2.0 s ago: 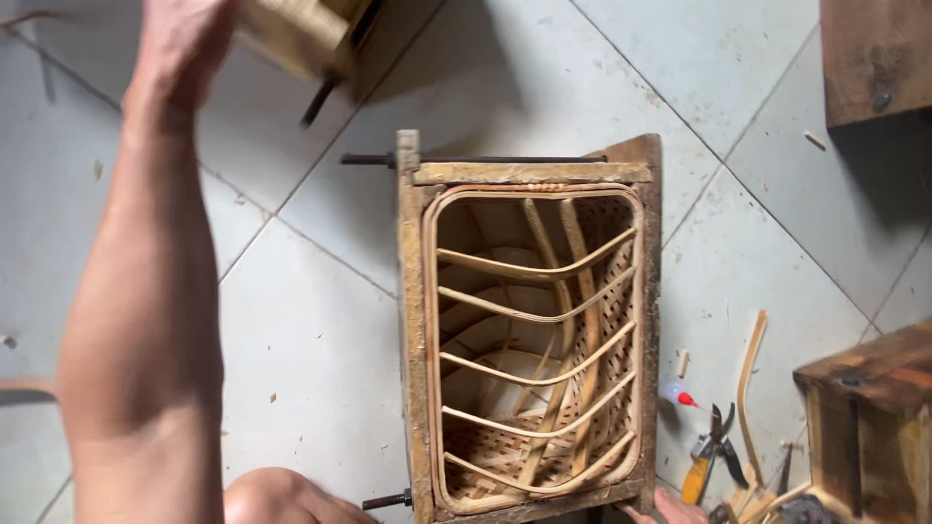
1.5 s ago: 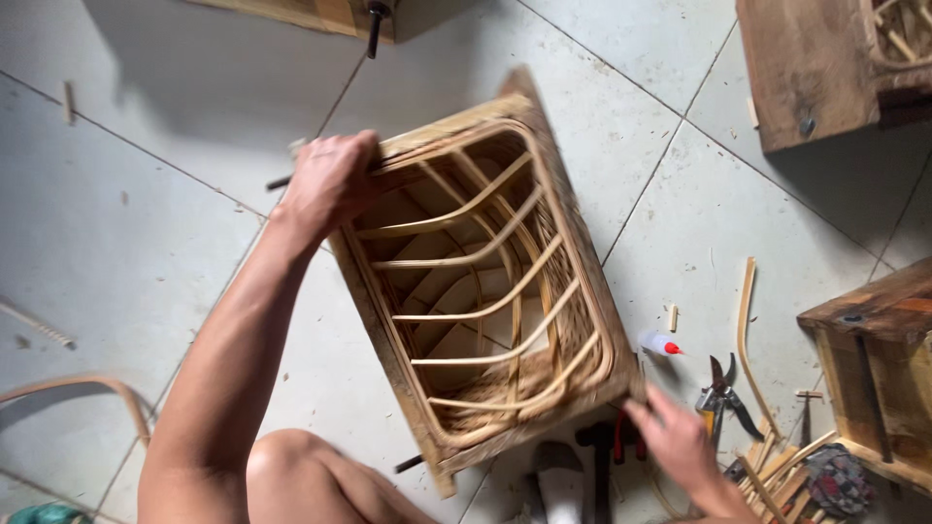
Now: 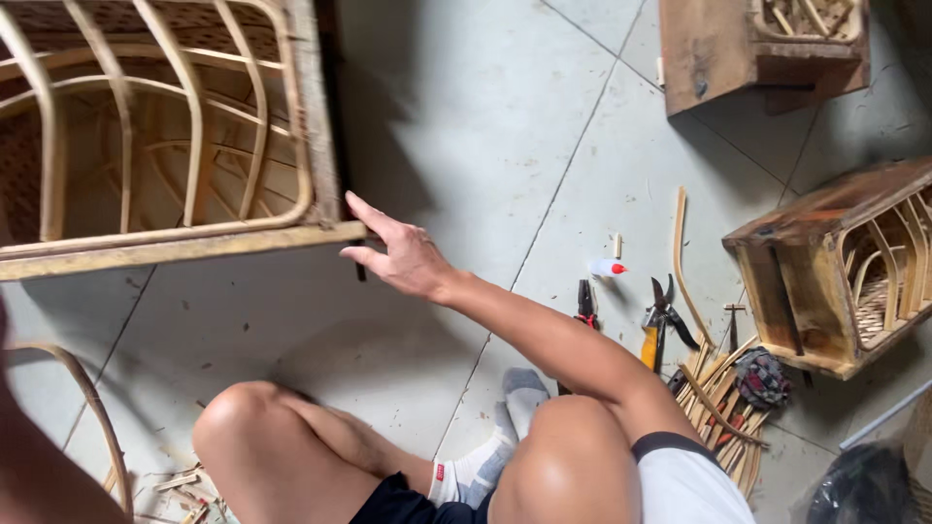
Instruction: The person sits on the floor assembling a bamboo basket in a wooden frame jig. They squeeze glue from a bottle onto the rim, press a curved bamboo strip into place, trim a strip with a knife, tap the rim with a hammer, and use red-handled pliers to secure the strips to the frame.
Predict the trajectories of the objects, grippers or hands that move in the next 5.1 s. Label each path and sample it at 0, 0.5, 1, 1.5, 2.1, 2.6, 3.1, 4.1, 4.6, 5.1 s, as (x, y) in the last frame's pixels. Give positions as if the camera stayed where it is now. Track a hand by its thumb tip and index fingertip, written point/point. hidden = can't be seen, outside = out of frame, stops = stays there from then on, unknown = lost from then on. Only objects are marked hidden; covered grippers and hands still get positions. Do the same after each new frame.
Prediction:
reddish-brown wooden jig with bamboo basket: (765, 51) (765, 51) (765, 51) (765, 51) (765, 51) (765, 51) (765, 51) (643, 24) (648, 97) (624, 184)
left hand: (50, 228)/(33, 220) (408, 328)/(386, 305) (457, 314)/(451, 295) (468, 308)/(459, 292) (470, 315)/(458, 300) (466, 273)/(449, 246) (455, 266)/(436, 235) (473, 242)/(447, 213) (496, 262)/(466, 220) (524, 276)/(508, 260)
right hand: (359, 260)/(359, 204) (566, 371)/(558, 353) (550, 395)/(542, 381) (581, 390)/(589, 370) (756, 300)/(787, 283) (705, 131)/(737, 100) (700, 88)/(741, 46) (611, 24)/outside (552, 181)/(564, 157) (556, 344)/(558, 329)

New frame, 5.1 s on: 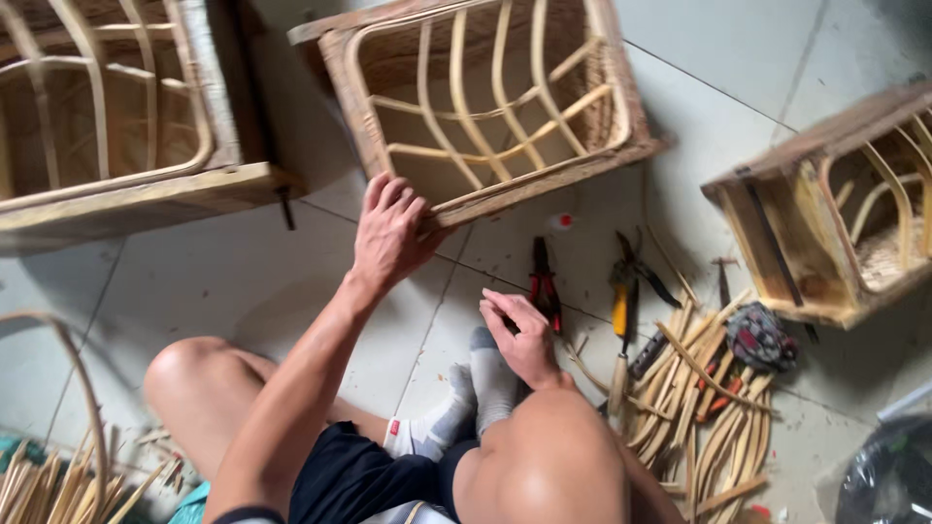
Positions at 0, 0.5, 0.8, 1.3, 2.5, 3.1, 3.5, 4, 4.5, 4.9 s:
pale wooden jig with bamboo basket: (116, 116) (116, 116) (66, 117) (181, 208) stops
reddish-brown wooden jig with bamboo basket: (488, 102) (500, 131) (503, 136) (498, 147) (454, 192) (461, 213) (466, 213) (477, 208) (485, 199) (486, 195)
dark ball-peen hammer: (519, 343) (519, 343) (519, 343) hidden hidden (627, 373) (594, 340) (535, 339) (489, 338) (456, 351)
left hand: (449, 230)/(427, 213) (364, 239)/(315, 215) (53, 134)/(35, 225) (221, 120)/(175, 78) (411, 320)/(394, 279) (466, 354)/(442, 316) (427, 358)/(453, 329) (370, 323)/(349, 297) (350, 324)/(356, 296) (343, 324)/(358, 296)
right hand: (494, 301)/(495, 285) (503, 231)/(520, 216) (489, 230)/(531, 217) (478, 238)/(529, 228) (535, 376)/(552, 353) (600, 432)/(601, 400) (596, 365)/(597, 346) (553, 362)/(544, 329) (505, 355)/(488, 325) (477, 364)/(455, 331)

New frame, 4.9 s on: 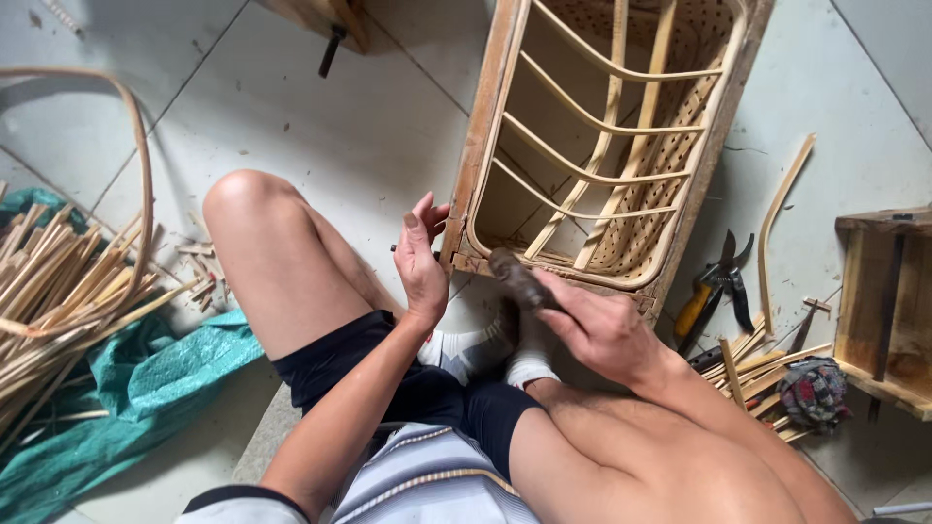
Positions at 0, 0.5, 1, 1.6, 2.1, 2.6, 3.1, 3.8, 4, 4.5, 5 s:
reddish-brown wooden jig with bamboo basket: (604, 138) (614, 123) (613, 116) (612, 115) (609, 119) (601, 123) (596, 116) (586, 135) (589, 128) (592, 133) (584, 149)
dark ball-peen hammer: (533, 291) (524, 178) (524, 157) (567, 77) outside outside (800, 61) (713, 218) (737, 145) (741, 251) (676, 341)
left hand: (408, 216)/(429, 193) (410, 217)/(435, 198) (443, 215)/(449, 203) (475, 220)/(454, 181) (473, 221)/(454, 183) (471, 225)/(455, 185) (507, 274)/(499, 221) (501, 292)/(511, 254) stops
right hand: (541, 313)/(535, 270) (525, 202)/(521, 153) (527, 182)/(526, 131) (578, 100)/(571, 56) outside outside (807, 64)/(776, 82) (719, 238)/(714, 221) (745, 163)/(742, 138) (727, 261)/(711, 257) (667, 354)/(676, 331)

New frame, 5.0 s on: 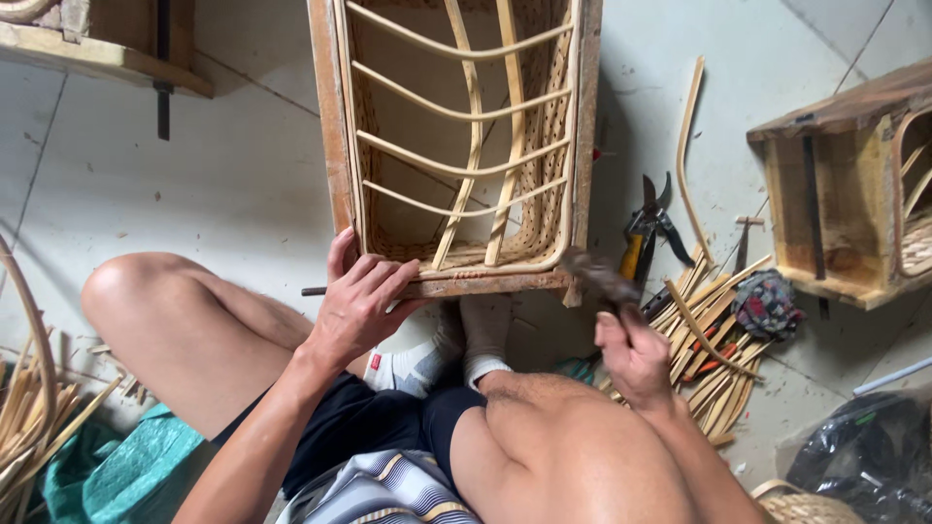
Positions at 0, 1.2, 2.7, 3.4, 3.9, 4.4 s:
reddish-brown wooden jig with bamboo basket: (459, 134) (467, 111) (474, 96) (479, 105) (481, 97) (482, 97)
dark ball-peen hammer: (612, 294) hidden (533, 319) stops
red-handled pliers: hidden hidden (605, 228) (633, 225) (428, 219) (424, 221)
left hand: (422, 298)/(415, 264) (363, 229)/(340, 187) (355, 238)/(343, 199) (360, 228)/(345, 194) (370, 219)/(342, 178) (374, 220)/(346, 179)
right hand: (599, 313)/(603, 287) (528, 405)/(525, 378) (588, 247)/(590, 237) (634, 285)/(614, 218) (471, 257)/(476, 242) (472, 259)/(492, 252)

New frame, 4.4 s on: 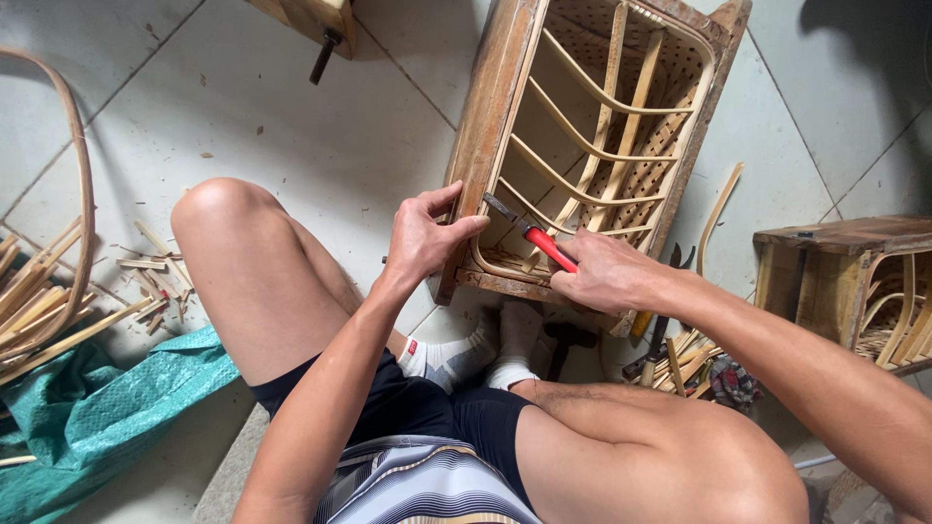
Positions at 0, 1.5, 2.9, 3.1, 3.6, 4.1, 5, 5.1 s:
reddish-brown wooden jig with bamboo basket: (597, 148) (585, 139) (574, 153) (567, 151) (555, 161) (549, 164) (538, 166) (551, 162)
red-handled pliers: (533, 234) (564, 138) (704, 84) (672, 102) stops
left hand: (486, 221)/(460, 178) (506, 162)/(473, 113) outside (544, 7)/outside (550, 22)/(596, 5) (535, 34)/(580, 13) (589, 48)/(630, 19) (604, 30)/(636, 4)
right hand: (565, 277)/(578, 276) (593, 182)/(587, 168) (678, 86)/(681, 123) (688, 71)/(698, 75) (565, 27)/(556, 39) (565, 39)/(564, 64) (609, 53)/(604, 54) (640, 42)/(636, 43)

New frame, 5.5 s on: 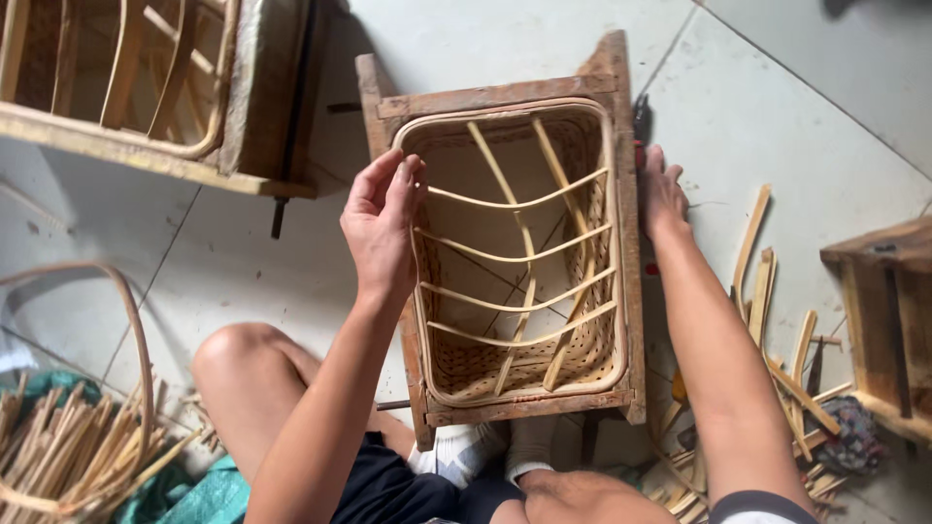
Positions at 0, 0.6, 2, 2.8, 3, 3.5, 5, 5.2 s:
reddish-brown wooden jig with bamboo basket: (513, 255) (513, 252) (493, 260) (502, 261) (504, 259) (499, 258) (491, 262) (489, 265)
red-handled pliers: (642, 143) (713, 133) (464, 183) (562, 158) (561, 156) (596, 160) (578, 202) (719, 302)
left hand: (403, 172)/(398, 152) (426, 102)/(409, 86) (395, 98)/(395, 96) (501, 114)/(493, 94) (500, 113)/(493, 88) (539, 52)/(482, 100) (405, 119)/(396, 108) (409, 143)/(388, 96)
right hand: (638, 145)/(650, 141) (685, 153)/(687, 165) (493, 229)/(482, 224) (583, 209)/(561, 197) (583, 203)/(570, 208) (608, 209)/(583, 198) (585, 271)/(579, 238) (669, 356)/(691, 318)

